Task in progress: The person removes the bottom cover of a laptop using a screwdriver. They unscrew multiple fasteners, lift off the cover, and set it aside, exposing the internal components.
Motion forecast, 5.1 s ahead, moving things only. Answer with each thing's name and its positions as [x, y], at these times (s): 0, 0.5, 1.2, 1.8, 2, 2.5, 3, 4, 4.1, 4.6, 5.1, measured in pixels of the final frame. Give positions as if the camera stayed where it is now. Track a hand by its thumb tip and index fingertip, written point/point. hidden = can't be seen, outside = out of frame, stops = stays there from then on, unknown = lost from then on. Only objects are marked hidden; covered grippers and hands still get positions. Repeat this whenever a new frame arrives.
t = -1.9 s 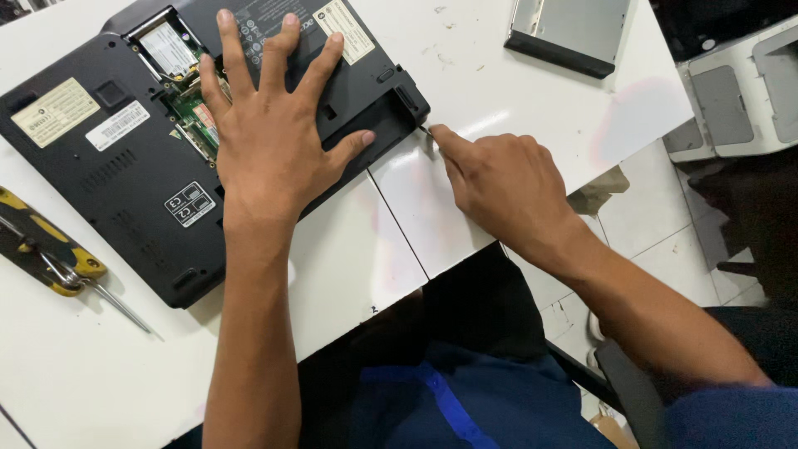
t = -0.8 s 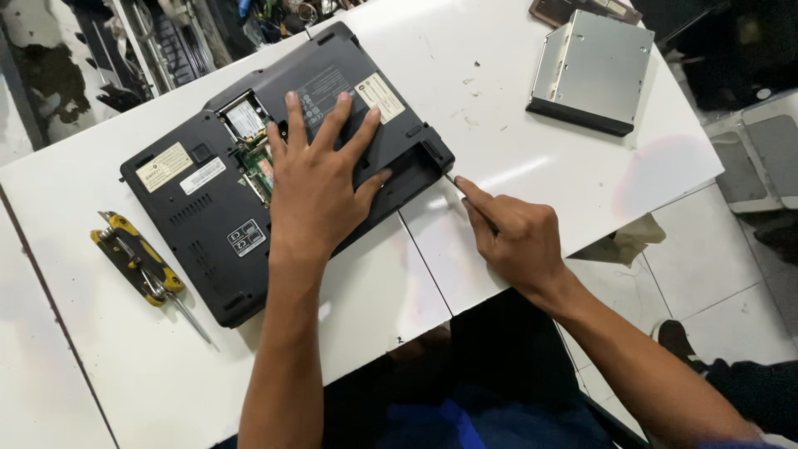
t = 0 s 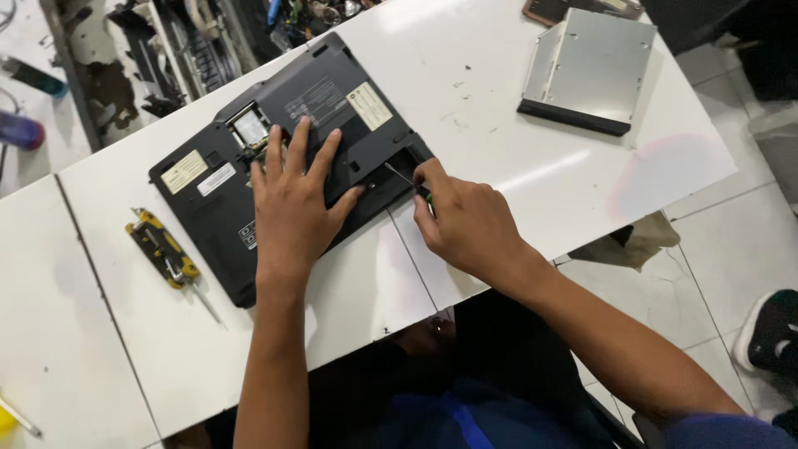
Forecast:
black laptop: [293, 165] [296, 172] [294, 168] [284, 171] [287, 173] [286, 170] [284, 167] [292, 179] [277, 189] [288, 176] [287, 177]
green-handled screwdriver: [421, 192] [378, 219] [358, 240] [368, 232] [364, 228] [371, 227] [368, 226] [362, 284] [344, 293] [348, 284] [348, 284]
left hand: [358, 186]/[338, 133] [309, 222]/[285, 191] [311, 218]/[283, 190] [254, 225]/[263, 199] [257, 227]/[266, 203] [281, 225]/[273, 202] [248, 239]/[258, 192] [250, 252]/[277, 230] [251, 253]/[276, 230] [256, 248]/[275, 208] [256, 251]/[275, 208]
right hand: [423, 201]/[427, 185] [371, 220]/[363, 205] [351, 249]/[332, 225] [361, 226]/[339, 209] [359, 222]/[338, 202] [357, 219]/[340, 203] [355, 221]/[340, 204] [359, 284]/[339, 272] [351, 290]/[334, 276] [354, 282]/[331, 273] [356, 281]/[331, 276]

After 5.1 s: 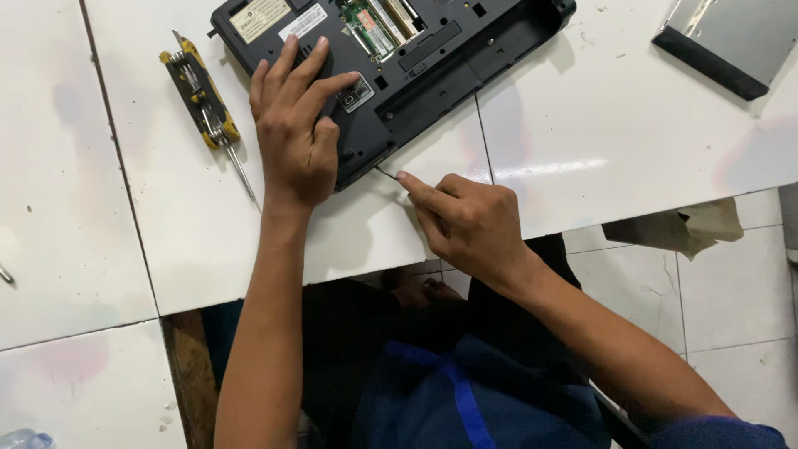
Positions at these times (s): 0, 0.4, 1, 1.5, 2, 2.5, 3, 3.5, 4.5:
black laptop: [387, 40] [385, 43] [384, 52] [399, 46] [417, 48] [426, 55] [433, 59] [432, 57] [431, 46]
green-handled screwdriver: [414, 193] [414, 193] [498, 178] [513, 172] [517, 159] [512, 162] [506, 165] [471, 133] [474, 125]
left hand: [326, 123]/[357, 80] [325, 123]/[357, 80] [374, 147]/[362, 63] [411, 113]/[406, 59] [445, 98]/[427, 71] [459, 94]/[435, 26] [427, 134]/[419, 61] [432, 126]/[434, 52] [413, 124]/[425, 44]
right hand: [421, 194]/[400, 178] [420, 194]/[399, 176] [484, 173]/[473, 147] [500, 163]/[489, 141] [507, 149]/[499, 123] [503, 151]/[492, 127] [498, 153]/[488, 130] [488, 160]/[477, 129] [490, 143]/[478, 121]

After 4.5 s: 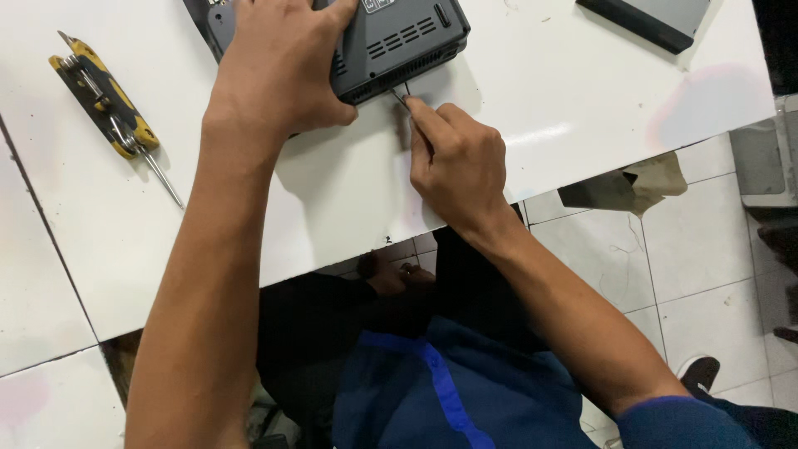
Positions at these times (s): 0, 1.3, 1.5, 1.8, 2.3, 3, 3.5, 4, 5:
black laptop: [349, 25] outside outside outside outside outside outside stops
green-handled screwdriver: [405, 106] [460, 132] [475, 127] [479, 120] [485, 118] [460, 135] [447, 141] [451, 137] [459, 129]
left hand: [345, 110]/[343, 23] [404, 104]/outside [420, 105]/outside [424, 106]/outside [426, 119]/outside [421, 135]/[398, 11] [401, 98]/[409, 64] [409, 98]/[427, 59] [346, 146]/[307, 48]
right hand: [424, 124]/[408, 102] [447, 111]/[452, 90] [460, 104]/[460, 87] [467, 92]/[463, 91] [466, 96]/[467, 113] [451, 128]/[447, 120] [437, 123]/[430, 129] [443, 137]/[436, 140] [440, 113]/[435, 126]

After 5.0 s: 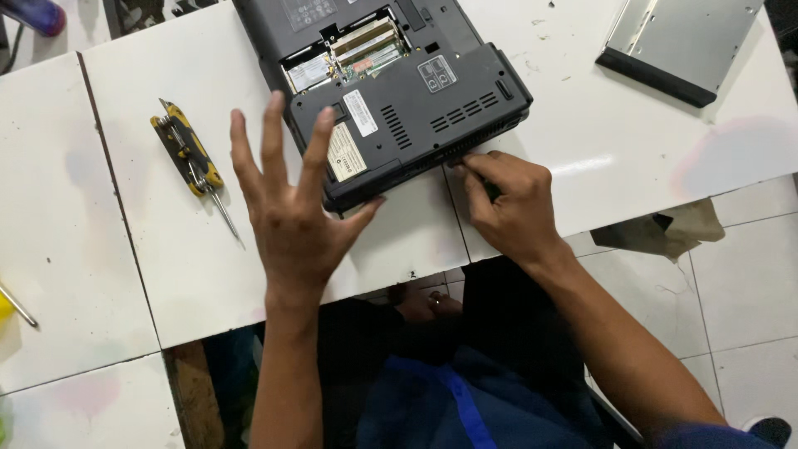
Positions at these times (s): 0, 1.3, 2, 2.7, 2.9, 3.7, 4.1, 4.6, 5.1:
black laptop: [374, 62] [366, 61] [351, 68] [350, 72] [352, 70] [344, 79] [345, 96] [330, 82] [330, 82]
green-handled screwdriver: [480, 181] [483, 159] [555, 129] stops
perforated metal hard drive caddy: hidden hidden hidden [376, 210] [403, 235] [455, 120] [443, 110] [370, 170] [396, 125]
left hand: [378, 192]/[350, 117] [341, 163]/[324, 145] [362, 170]/[361, 174] [363, 175]/[363, 171] [360, 175]/[361, 170] [351, 192]/[370, 168] [333, 226]/[363, 193] [346, 180]/[325, 122] [379, 156]/[345, 117]
right hand: [463, 165]/[458, 177] [471, 170]/[478, 196] [452, 186]/[447, 161] [410, 212]/[400, 194] [431, 270]/[429, 256] [498, 128]/[527, 73] [485, 130]/[521, 64] [426, 162]/[426, 191] [433, 150]/[436, 115]

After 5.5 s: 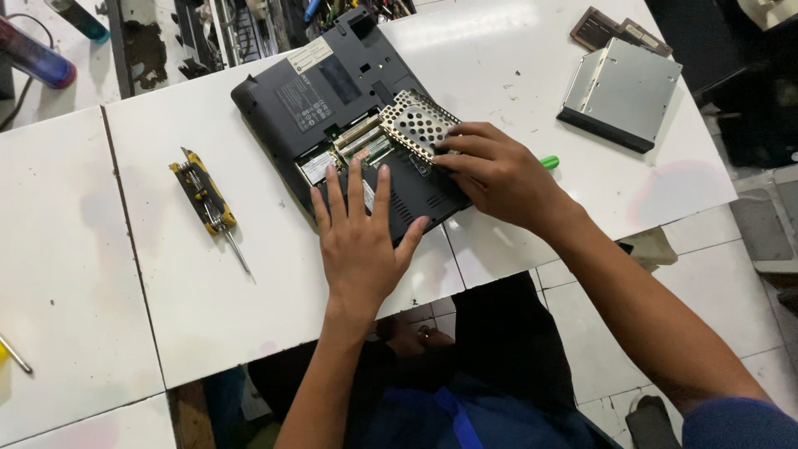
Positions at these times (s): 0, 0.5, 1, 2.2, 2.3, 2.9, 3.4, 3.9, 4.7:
black laptop: [355, 127] [355, 127] [355, 127] [376, 146] [379, 151] [380, 153] [380, 153] [376, 147] [380, 138]
green-handled screwdriver: [546, 163] hidden hidden [463, 245] [464, 251] [487, 275] [461, 296] [456, 248] [447, 241]
perforated metal hard drive caddy: [421, 127] [433, 144] [465, 111] [488, 95] stops
left hand: [429, 217]/[383, 167] [430, 219]/[383, 177] [358, 235]/[323, 162] [393, 264]/[374, 190] [388, 262]/[378, 199] [469, 267]/[463, 261] [448, 287]/[435, 275] [410, 245]/[390, 193] [394, 217]/[380, 163]
right hand: [453, 167]/[435, 158] [499, 143]/[477, 127] [487, 149]/[484, 131] [467, 249]/[462, 244] [466, 252]/[462, 247] [476, 285]/[475, 252] [462, 296]/[453, 285] [455, 257]/[446, 243] [442, 240]/[434, 232]

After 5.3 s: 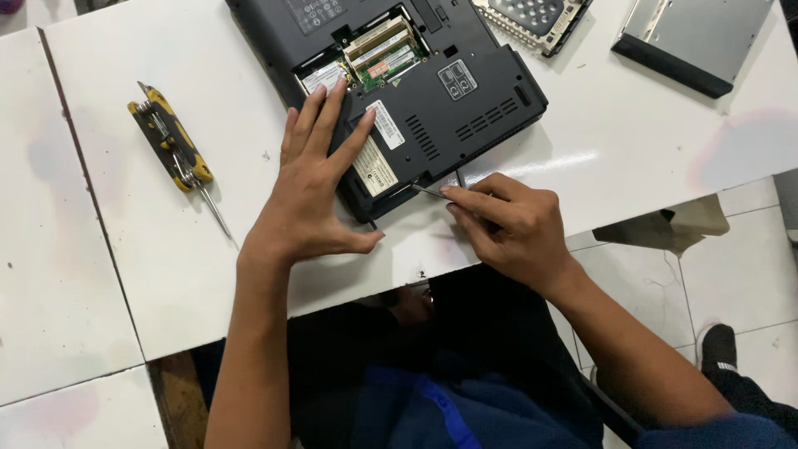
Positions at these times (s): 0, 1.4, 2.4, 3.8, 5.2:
dark plastic dummy slot card: hidden [398, 208] [399, 201] [397, 197] [433, 259]
left hand: [383, 240]/[377, 112] [373, 230]/[377, 115] [395, 211]/[392, 222] [391, 206]/[396, 219] [434, 289]/[442, 281]

